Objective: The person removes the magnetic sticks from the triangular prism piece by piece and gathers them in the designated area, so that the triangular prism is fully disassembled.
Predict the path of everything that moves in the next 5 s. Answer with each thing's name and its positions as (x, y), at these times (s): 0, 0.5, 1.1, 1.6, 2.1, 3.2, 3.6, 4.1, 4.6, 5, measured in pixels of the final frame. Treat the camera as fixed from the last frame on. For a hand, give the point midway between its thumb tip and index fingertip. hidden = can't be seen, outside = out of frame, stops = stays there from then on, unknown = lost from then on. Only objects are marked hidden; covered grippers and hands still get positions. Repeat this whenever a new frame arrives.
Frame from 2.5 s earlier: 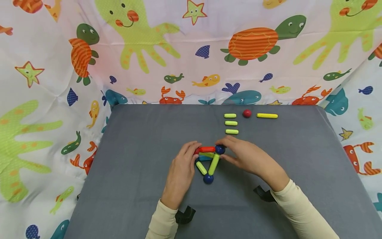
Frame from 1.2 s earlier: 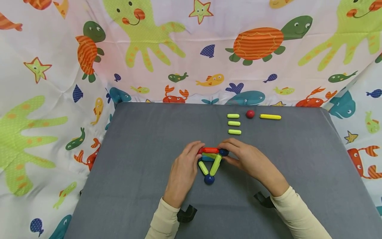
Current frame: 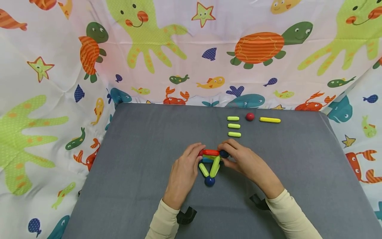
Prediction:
blue magnetic ball: (224, 153) (224, 154) (225, 155) (233, 149) (246, 137) (251, 127) stops
right hand: (221, 156) (221, 156) (221, 156) (228, 150) (243, 139) (251, 126) (250, 126) (235, 139) (222, 157) (229, 155)

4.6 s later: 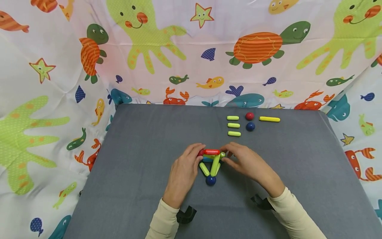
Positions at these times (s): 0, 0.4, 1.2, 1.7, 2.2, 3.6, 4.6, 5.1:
short green magnetic stick: (223, 155) (227, 154) (231, 158) (230, 158) (230, 158) (233, 141) stops
right hand: (222, 156) (229, 154) (229, 159) (226, 159) (227, 159) (232, 141) (229, 139) (210, 150)

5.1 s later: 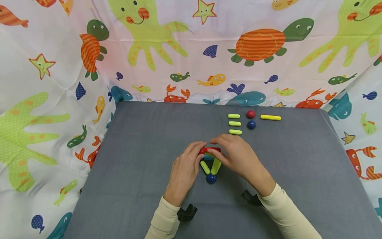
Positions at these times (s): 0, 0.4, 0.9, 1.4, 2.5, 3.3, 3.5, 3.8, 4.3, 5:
short red magnetic stick: (213, 150) (212, 150) (210, 150) (210, 150) (238, 145) (236, 149) stops
long green magnetic stick: (215, 165) (215, 165) (215, 165) (215, 165) (215, 165) (215, 165) (215, 165) (215, 165) (217, 165) (231, 182)
right hand: (211, 148) (208, 152) (207, 152) (207, 151) (237, 145) (236, 150) (235, 150) (233, 150) (216, 158) (234, 183)

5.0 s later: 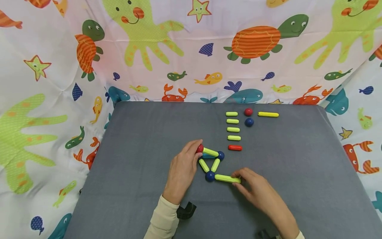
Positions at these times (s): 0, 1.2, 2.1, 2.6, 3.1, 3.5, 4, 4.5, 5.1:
long green magnetic stick: (227, 179) (223, 176) (222, 175) (227, 174) (237, 165) (262, 141) (263, 127) (264, 122) (263, 123)
right hand: (233, 180) (217, 177) (216, 176) (221, 175) (232, 167) (258, 143) (261, 129) (263, 124) (262, 124)

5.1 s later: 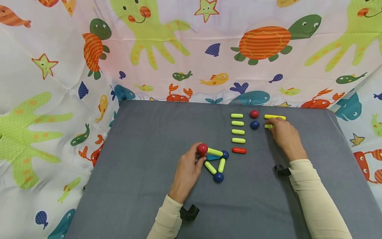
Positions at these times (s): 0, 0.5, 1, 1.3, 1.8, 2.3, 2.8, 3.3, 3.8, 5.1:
long green magnetic stick: (215, 152) (214, 152) (209, 153) (209, 154) (208, 159) stops
triangular magnetic stick-and-ball frame: (216, 164) (214, 164) (209, 165) stops
left hand: (205, 151) (205, 153) (200, 154) stops
right hand: (268, 127) (264, 122) (238, 129) (218, 138) (198, 149) (198, 150) (198, 150) (198, 150) (198, 149) (202, 144)

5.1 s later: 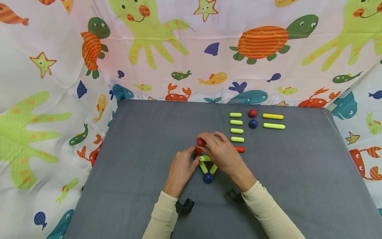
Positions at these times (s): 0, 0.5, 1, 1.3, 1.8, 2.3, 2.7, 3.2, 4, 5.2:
red magnetic ball: (201, 141) (222, 132) (252, 125) (255, 128) (255, 132) stops
long green magnetic stick: (207, 159) (207, 159) (207, 159) (207, 159) (207, 159) (207, 159) (207, 159) (210, 157) (213, 153) (218, 152)
right hand: (201, 143) (220, 133) (250, 127) (255, 130) (255, 133) (253, 133) (247, 132) (214, 155) (214, 155) (218, 153)

